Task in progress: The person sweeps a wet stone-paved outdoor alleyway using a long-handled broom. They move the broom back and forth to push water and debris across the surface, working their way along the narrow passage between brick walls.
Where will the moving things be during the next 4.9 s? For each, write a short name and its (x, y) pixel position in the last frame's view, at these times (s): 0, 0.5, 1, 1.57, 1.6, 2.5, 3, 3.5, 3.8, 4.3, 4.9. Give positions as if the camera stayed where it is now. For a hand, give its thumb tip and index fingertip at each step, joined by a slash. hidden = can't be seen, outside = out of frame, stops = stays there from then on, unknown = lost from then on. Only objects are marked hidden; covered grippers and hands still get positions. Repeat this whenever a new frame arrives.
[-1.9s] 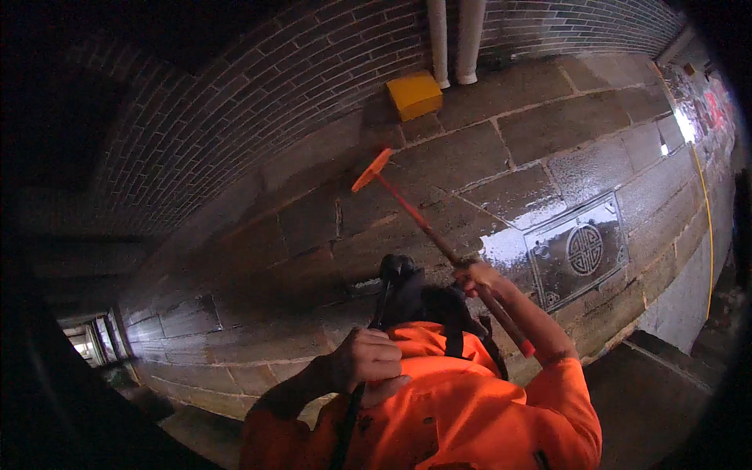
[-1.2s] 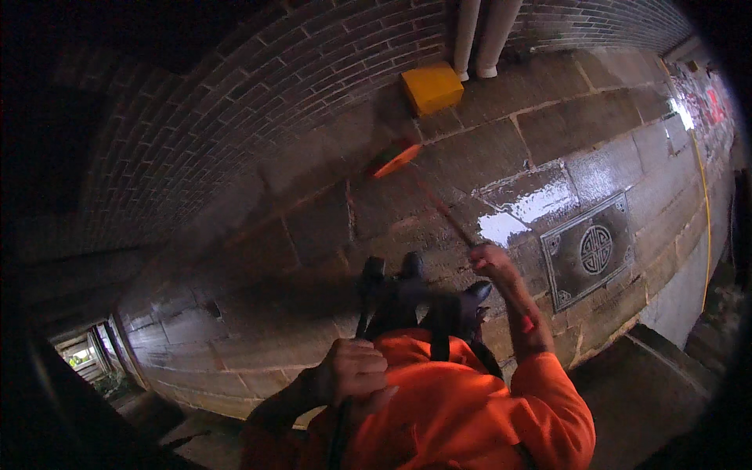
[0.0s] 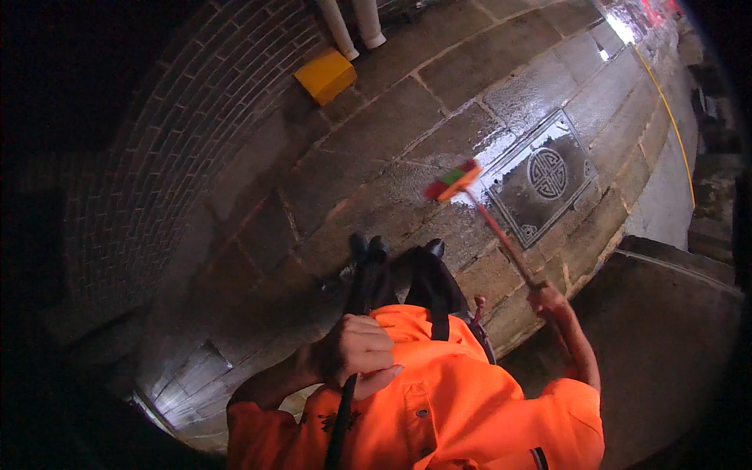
long-handled broom with orange head: (512, 253) (422, 231) (315, 195) (486, 200) (487, 207) (567, 279) (517, 305) (575, 296) (519, 311) (591, 283) (623, 270)
black spray wand with round nozzle: (354, 323) (322, 334) (230, 301) (233, 286) (237, 287) (499, 334) (531, 342) (488, 348) (463, 326) (524, 329) (578, 323)
left hand: (392, 364)/(367, 364) (356, 369)/(332, 370) (253, 337)/(240, 338) (252, 324)/(236, 324) (255, 326)/(239, 325) (511, 369)/(501, 369) (535, 377)/(528, 376) (492, 376)/(481, 374) (473, 363)/(459, 358) (532, 369)/(521, 367) (580, 356)/(575, 354)
right hand: (528, 301)/(533, 301) (463, 280)/(462, 281) (339, 210)/(345, 212) (486, 238)/(487, 238) (480, 242)/(482, 242) (575, 323)/(573, 326) (529, 326)/(529, 325) (582, 331)/(583, 331) (536, 338)/(540, 340) (600, 308)/(598, 309) (621, 297)/(621, 298)

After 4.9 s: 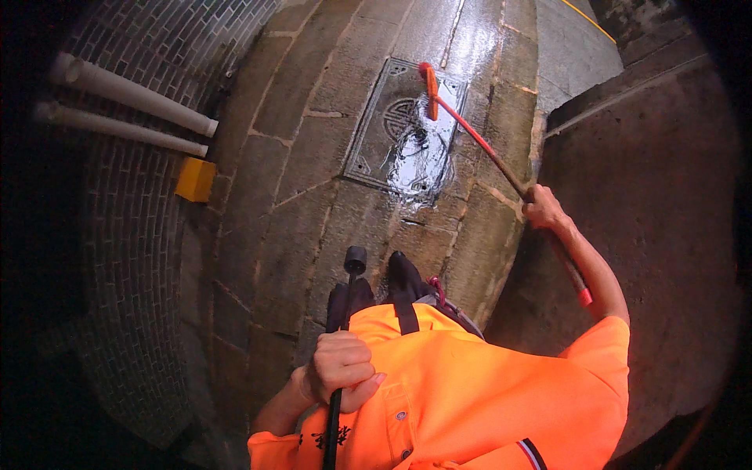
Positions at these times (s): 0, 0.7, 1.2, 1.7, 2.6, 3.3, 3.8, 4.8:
long-handled broom with orange head: (509, 176) (478, 169) (398, 165) (382, 184) (426, 170) (430, 229) (386, 232) (335, 137)
black spray wand with round nozzle: (341, 343) (232, 256) (189, 215) (195, 212) (214, 217) (225, 201) (225, 207) (173, 277)
left hand: (376, 373)/(355, 377) (254, 287)/(233, 289) (200, 237)/(185, 237) (207, 238)/(190, 236) (230, 246)/(210, 243) (237, 232)/(217, 225) (235, 240)/(218, 237) (198, 295)/(178, 307)
right hand: (527, 207)/(531, 206) (488, 189)/(493, 186) (413, 190)/(417, 189) (408, 217)/(413, 214) (429, 184)/(430, 190) (433, 266)/(436, 269) (408, 254)/(410, 251) (366, 169)/(369, 169)

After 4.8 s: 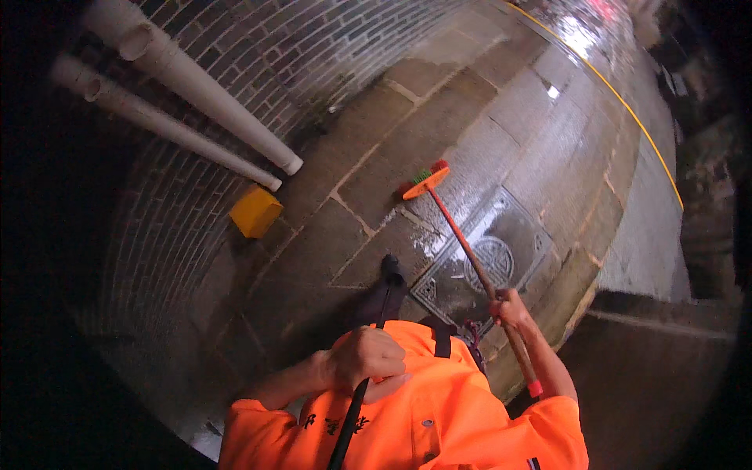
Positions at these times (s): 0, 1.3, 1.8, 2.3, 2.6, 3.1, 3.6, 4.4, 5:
long-handled broom with orange head: (478, 268) (391, 179) (360, 207) (353, 236) (343, 217) (289, 253) hidden hidden hidden
black spray wand with round nozzle: (374, 347) (412, 366) (396, 389) (395, 381) (394, 393) (382, 394) (317, 359) (337, 296) (470, 261)
left hand: (400, 372)/(373, 373) (460, 331)/(451, 341) (432, 382)/(424, 390) (428, 370)/(418, 379) (425, 379)/(416, 387) (406, 376)/(399, 384) (305, 304)/(303, 314) (329, 264)/(335, 273) (467, 218)/(475, 228)
right hand: (489, 306)/(488, 304) (416, 203)/(412, 194) (384, 231)/(383, 228) (377, 234)/(376, 228) (371, 214)/(371, 210) (309, 237)/(311, 232) unknown

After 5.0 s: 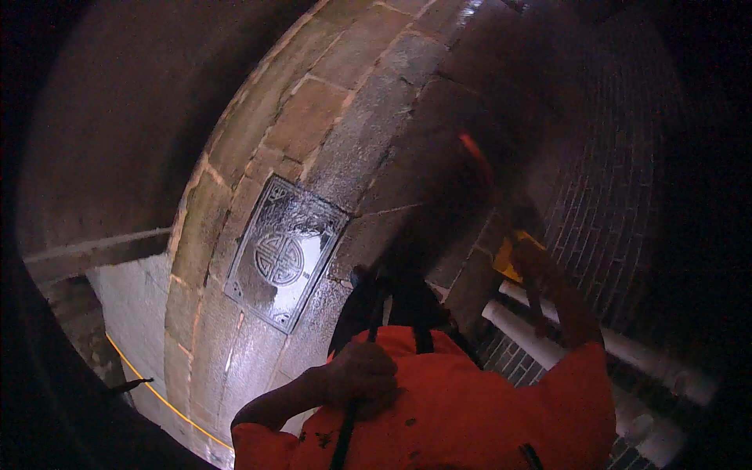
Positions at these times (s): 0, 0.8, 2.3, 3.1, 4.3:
black spray wand with round nozzle: (368, 350) (343, 344) (516, 61) (549, 55) (554, 49)
left hand: (391, 394)/(382, 389) (374, 379)/(361, 376) (549, 82)/(542, 77) (579, 72)/(573, 66) (585, 66)/(578, 62)

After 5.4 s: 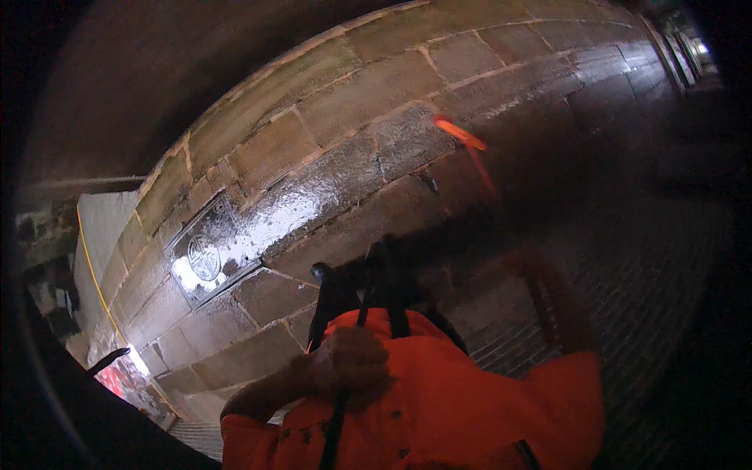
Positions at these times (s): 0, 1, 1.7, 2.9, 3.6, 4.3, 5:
long-handled broom with orange head: (505, 229) (446, 230) (396, 252) (216, 269) (171, 180) (182, 209) (238, 210)
black spray wand with round nozzle: (356, 338) (256, 354) (265, 371) (195, 383) (131, 275) (168, 298) (229, 305)
left hand: (389, 380)/(373, 378) (282, 389)/(269, 390) (290, 401)/(280, 400) (204, 393)/(204, 399) (129, 259)/(131, 275) (164, 271)/(170, 293) (218, 278)/(228, 293)
right hand: (510, 252)/(512, 253) (475, 255)/(479, 253) (414, 268)/(422, 269) (221, 275)/(225, 274) (175, 181)/(176, 171) (195, 185)/(197, 179) (235, 204)/(234, 201)

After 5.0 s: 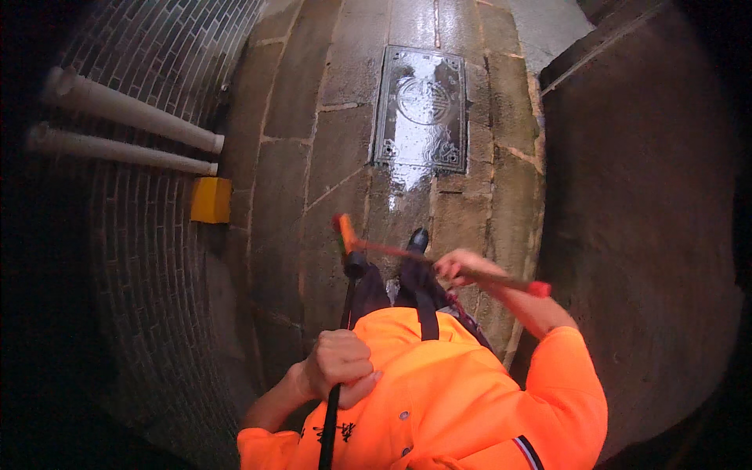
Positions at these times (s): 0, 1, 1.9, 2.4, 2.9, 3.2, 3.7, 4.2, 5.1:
long-handled broom with orange head: (432, 262) (479, 162) (539, 162) (495, 17) (530, 56) (476, 4) outside outside (526, 48)
black spray wand with round nozzle: (341, 347) (436, 152) outside outside outside outside outside outside outside
left hand: (373, 369)/(352, 374) (468, 183)/(449, 181) outside outside outside outside outside outside outside
right hand: (439, 263)/(443, 266) (484, 176)/(491, 180) (532, 157)/(539, 161) (490, 18)/(494, 22) (521, 55)/(525, 55) (467, 1)/(467, 0) outside outside (518, 38)/(515, 41)

